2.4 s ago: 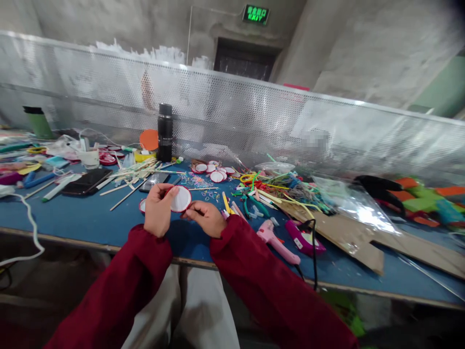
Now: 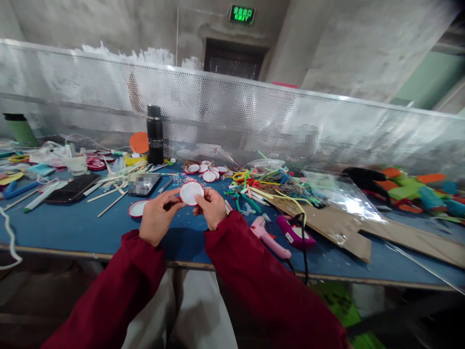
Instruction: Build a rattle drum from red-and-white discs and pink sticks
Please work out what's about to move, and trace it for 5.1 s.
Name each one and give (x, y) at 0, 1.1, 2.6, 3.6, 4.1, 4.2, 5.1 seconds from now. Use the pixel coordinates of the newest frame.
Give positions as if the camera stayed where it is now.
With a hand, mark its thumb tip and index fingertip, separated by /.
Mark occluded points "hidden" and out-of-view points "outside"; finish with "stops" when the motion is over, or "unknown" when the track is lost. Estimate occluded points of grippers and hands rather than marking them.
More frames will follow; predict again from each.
red-rimmed white disc: (192, 193) (185, 202) (190, 193) (183, 202) (186, 199) stops
left hand: (186, 203)/(184, 190) (190, 187)/(189, 189) (191, 202)/(187, 179) (183, 190)/(180, 190) (190, 202)/(187, 192) (190, 204)/(187, 192) (187, 196)/(185, 195)
right hand: (194, 194)/(198, 196) (186, 200)/(192, 203) (196, 193)/(197, 187) (187, 201)/(193, 200) (191, 199)/(194, 200) stops

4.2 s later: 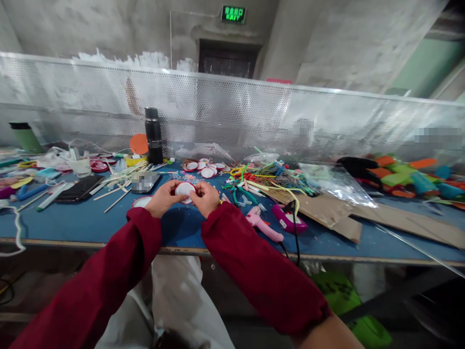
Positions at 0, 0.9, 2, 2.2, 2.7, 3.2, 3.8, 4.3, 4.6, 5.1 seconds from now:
red-rimmed white disc: (185, 192) (183, 192) (178, 188) (183, 191) (182, 193) (182, 202) (183, 199) (169, 184) (170, 186) (166, 184)
left hand: (189, 197)/(186, 186) (186, 190)/(184, 190) (180, 184)/(175, 184) (184, 187)/(183, 186) (184, 187)/(184, 183) (184, 195)/(188, 195) (185, 191)/(186, 189) (165, 182)/(165, 176) (166, 185)/(166, 175) (162, 184)/(160, 174)
right hand: (190, 192)/(193, 193) (190, 189)/(190, 192) (190, 189)/(189, 189) (189, 191)/(189, 186) (188, 196)/(193, 191) (184, 199)/(185, 200) (197, 191)/(199, 192) (197, 191)/(194, 186) (200, 188)/(196, 186) (197, 180)/(193, 179)

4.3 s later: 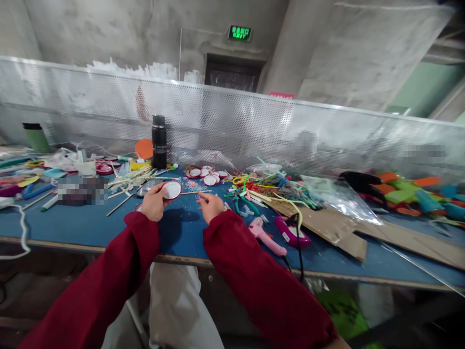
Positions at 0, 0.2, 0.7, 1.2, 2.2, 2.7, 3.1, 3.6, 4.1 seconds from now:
red-rimmed white disc: (171, 190) (173, 192) (169, 190) (169, 190) (181, 210) (180, 205) (185, 209) stops
left hand: (168, 188)/(168, 182) (170, 191)/(170, 181) (165, 190)/(164, 179) (165, 190)/(164, 179) (189, 202)/(188, 198) (187, 197)/(186, 195) (191, 201)/(191, 197) stops
right hand: (200, 199)/(196, 193) (202, 196)/(199, 193) (199, 187)/(196, 186) (192, 183)/(195, 181) (189, 197)/(189, 201) (191, 193)/(193, 196) (192, 194)/(197, 198) (189, 195)/(198, 199) (192, 191)/(198, 197)

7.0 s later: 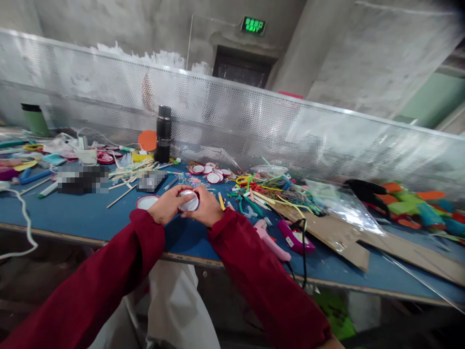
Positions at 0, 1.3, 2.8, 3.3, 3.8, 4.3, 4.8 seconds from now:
red-rimmed white disc: (189, 201) (173, 190) (195, 190) (194, 191) (189, 195) (190, 193) (196, 192)
left hand: (195, 194)/(192, 189) (175, 179)/(174, 178) (195, 203)/(193, 177) (197, 203)/(195, 182) (193, 192)/(192, 185) (195, 195)/(191, 181) (195, 194)/(197, 188)
right hand: (183, 214)/(190, 195) (181, 208)/(182, 202) (200, 191)/(202, 192) (200, 193)/(203, 195) (194, 194)/(197, 197) (195, 196)/(197, 198) (206, 193)/(201, 192)

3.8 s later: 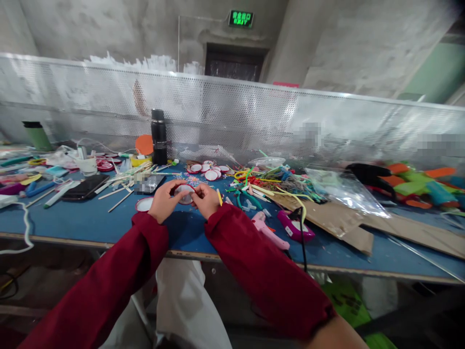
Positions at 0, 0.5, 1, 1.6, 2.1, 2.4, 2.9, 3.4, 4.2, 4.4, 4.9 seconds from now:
left hand: (188, 190)/(187, 184) (190, 193)/(186, 179) (190, 192)/(191, 185) (189, 192)/(192, 187) (188, 192)/(192, 188) (187, 192)/(192, 188) (184, 188)/(187, 182) (188, 191)/(186, 180) (192, 201)/(192, 180) stops
right hand: (190, 193)/(194, 195) (192, 194)/(193, 195) (202, 190)/(198, 190) (202, 191)/(195, 188) (203, 191)/(196, 189) (202, 190)/(196, 189) (192, 191)/(192, 191) (193, 191)/(195, 188) (198, 190)/(200, 188) stops

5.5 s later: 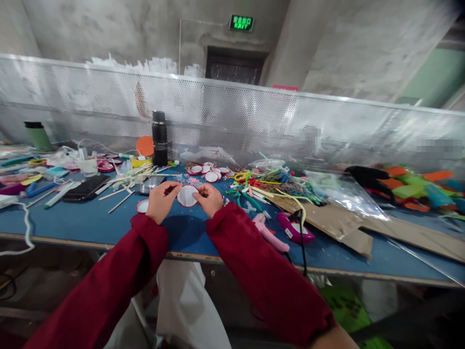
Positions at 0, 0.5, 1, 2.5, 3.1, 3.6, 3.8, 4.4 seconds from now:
red-rimmed white disc: (187, 196) (187, 200) (190, 197) (186, 214) (189, 214) (190, 214) (190, 215) (194, 211)
left hand: (182, 187)/(183, 186) (184, 190)/(182, 193) (197, 209)/(192, 185) (188, 229)/(188, 200) (186, 227)/(190, 199) (186, 227)/(191, 200) (186, 228)/(190, 200) (189, 222)/(193, 207)
right hand: (193, 194)/(196, 193) (192, 197)/(197, 198) (194, 194)/(197, 191) (195, 226)/(192, 216) (196, 223)/(198, 214) (198, 223)/(199, 214) (198, 223)/(200, 216) (195, 223)/(197, 220)

